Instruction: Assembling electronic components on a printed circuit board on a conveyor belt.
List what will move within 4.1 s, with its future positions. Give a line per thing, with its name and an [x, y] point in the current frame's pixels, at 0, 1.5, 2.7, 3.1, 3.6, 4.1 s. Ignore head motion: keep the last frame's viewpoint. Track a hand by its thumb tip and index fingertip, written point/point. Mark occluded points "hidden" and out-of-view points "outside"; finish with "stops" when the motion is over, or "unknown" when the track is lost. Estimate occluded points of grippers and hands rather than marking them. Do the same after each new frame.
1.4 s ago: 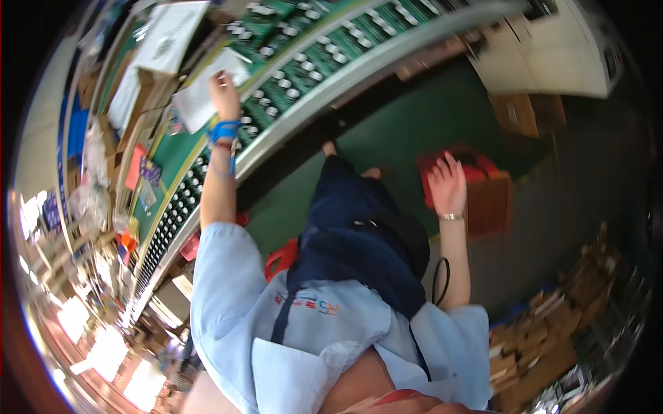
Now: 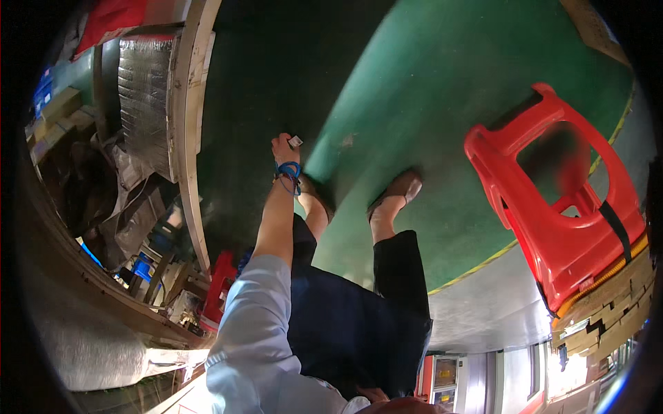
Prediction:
right hand: [358, 400]/[358, 388] outside outside outside unknown

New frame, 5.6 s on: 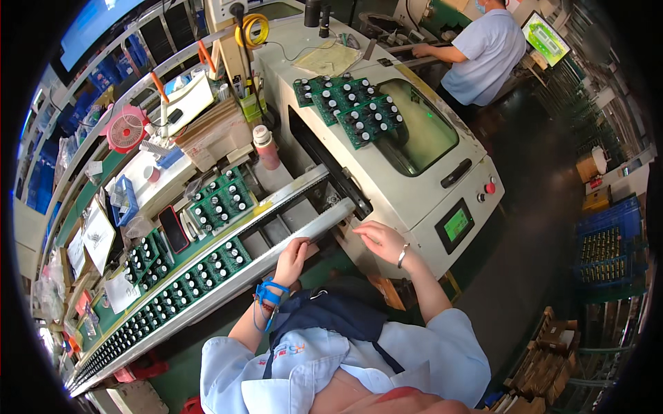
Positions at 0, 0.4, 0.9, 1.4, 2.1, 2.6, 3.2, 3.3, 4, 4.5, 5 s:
green circuit board with capacitors: [227, 259] [227, 259] [227, 259] [227, 259] [227, 259] [227, 259] [227, 259] [227, 259] [227, 259] [227, 259] [245, 245]
left hand: [306, 246]/[308, 241] [331, 236]/[331, 231] [323, 247]/[322, 244] unknown
right hand: [365, 236]/[358, 231] [396, 206]/[389, 201] [378, 219]/[370, 216] [383, 218]/[375, 214] [381, 220]/[373, 216] [388, 216]/[379, 211] [330, 256]/[327, 259] [326, 254]/[322, 256] [311, 245]/[308, 247] [321, 261]/[318, 265] [339, 268]/[338, 272]

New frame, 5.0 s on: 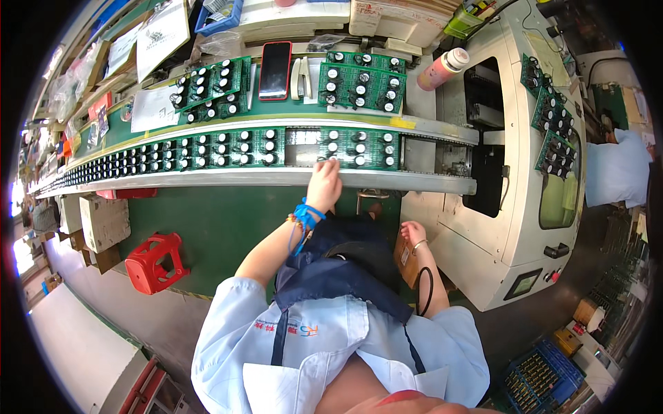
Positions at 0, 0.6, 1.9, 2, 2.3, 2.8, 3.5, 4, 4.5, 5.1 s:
green circuit board with capacitors: [359, 148] [375, 150] [390, 152] [390, 152] [415, 153] [429, 153] [439, 158] stops
green circuit board with capacitors: [251, 147] [251, 147] [251, 147] [251, 147] [251, 147] [251, 147] [297, 147] [347, 146] [346, 149] [356, 147]
left hand: [336, 178]/[339, 161] [379, 177]/[383, 161] [344, 157]/[339, 151] [345, 157]/[340, 150] [360, 151]/[358, 146] [335, 185]/[336, 178] [296, 169]/[291, 160] [341, 169]/[338, 159] [335, 167]/[334, 156] [340, 170]/[341, 157]
right hand: [406, 222]/[401, 224] [412, 166]/[415, 153] [401, 154]/[400, 140] [401, 154]/[399, 141] [387, 175]/[384, 167] [369, 167]/[376, 159] [380, 169]/[387, 164] [443, 205]/[444, 194] [523, 298]/[535, 293] [525, 294]/[534, 290]

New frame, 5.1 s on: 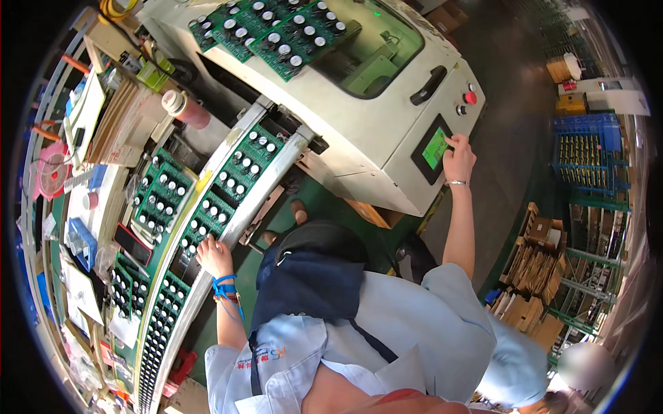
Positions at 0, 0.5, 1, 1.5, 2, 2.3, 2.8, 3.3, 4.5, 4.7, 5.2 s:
green circuit board with capacitors: [249, 162] [249, 162] [247, 168] [280, 124] [273, 126] [273, 126] hidden hidden hidden hidden hidden
green circuit board with capacitors: [207, 223] [204, 231] [204, 233] [210, 223] [211, 221] [213, 218] [214, 216] [214, 214] [228, 194] stops
green circuit board with capacitors: [168, 302] [168, 302] [168, 302] [168, 302] [168, 302] [168, 302] [168, 302] [168, 302] [168, 302] [168, 302] [175, 287]
left hand: [217, 243]/[210, 237] [227, 242]/[216, 235] [205, 266]/[197, 263] [232, 226]/[225, 225] [227, 240]/[222, 236] [228, 243]/[223, 241] [236, 236]/[230, 236] [232, 261]/[227, 257] [241, 215]/[228, 210] [234, 248]/[227, 243] [201, 282]/[189, 279]
right hand: [448, 150]/[452, 138] [276, 184]/[263, 179] [237, 190]/[237, 186] [273, 141]/[272, 135] [254, 198]/[245, 198] [243, 194]/[235, 193] [227, 213]/[214, 217] [213, 216]/[206, 219] [231, 183]/[220, 182] [219, 235]/[207, 240] [216, 252]/[204, 257]

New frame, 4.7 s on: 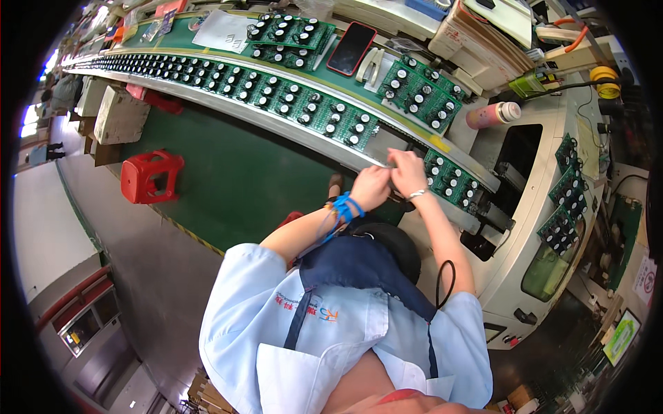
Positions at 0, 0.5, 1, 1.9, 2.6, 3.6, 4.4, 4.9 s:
green circuit board with capacitors: [340, 120] [335, 118] [356, 127] [363, 133] [374, 137] [382, 139] [391, 145] [393, 146]
green circuit board with capacitors: [272, 92] [272, 92] [272, 92] [272, 92] [272, 92] [290, 97] [306, 106] [317, 110]
left hand: [384, 184]/[388, 175] [333, 145]/[334, 129] [359, 157]/[364, 145] [350, 166]/[348, 156] [315, 146]/[316, 137] [329, 136]/[328, 125] [307, 127]/[305, 117] [319, 133]/[314, 127]
right hand: [398, 168]/[392, 155] [370, 160]/[359, 145] [398, 163]/[393, 147] [386, 148]/[384, 135] [382, 138]/[379, 127] [358, 144]/[353, 134] [374, 164]/[370, 155] [375, 164]/[370, 155]

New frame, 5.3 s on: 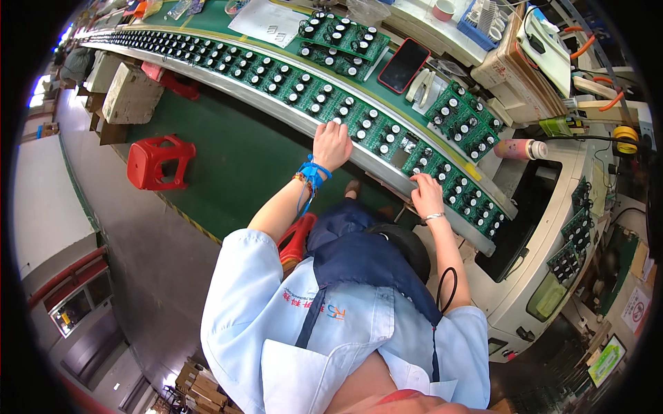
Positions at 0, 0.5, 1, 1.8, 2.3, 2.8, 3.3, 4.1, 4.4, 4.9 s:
green circuit board with capacitors: [435, 172] [434, 167] [419, 161] [416, 158] [435, 169] [440, 177] stops
green circuit board with capacitors: [371, 127] [371, 129] [360, 124] [358, 121] [377, 131] stops
left hand: [347, 138]/[342, 131] [375, 142]/[373, 134] [365, 135]/[363, 129] [362, 145]/[361, 135] [375, 139]/[377, 128] [379, 142]/[385, 131] [370, 184]/[378, 174] stops
right hand: [417, 190]/[414, 180] [422, 183]/[418, 172] [414, 153]/[407, 146] [392, 141]/[390, 122] [405, 152]/[403, 132] [441, 209]/[442, 196] [451, 230]/[452, 225] [470, 213]/[476, 217] [472, 213]/[477, 218] [470, 198]/[474, 195]

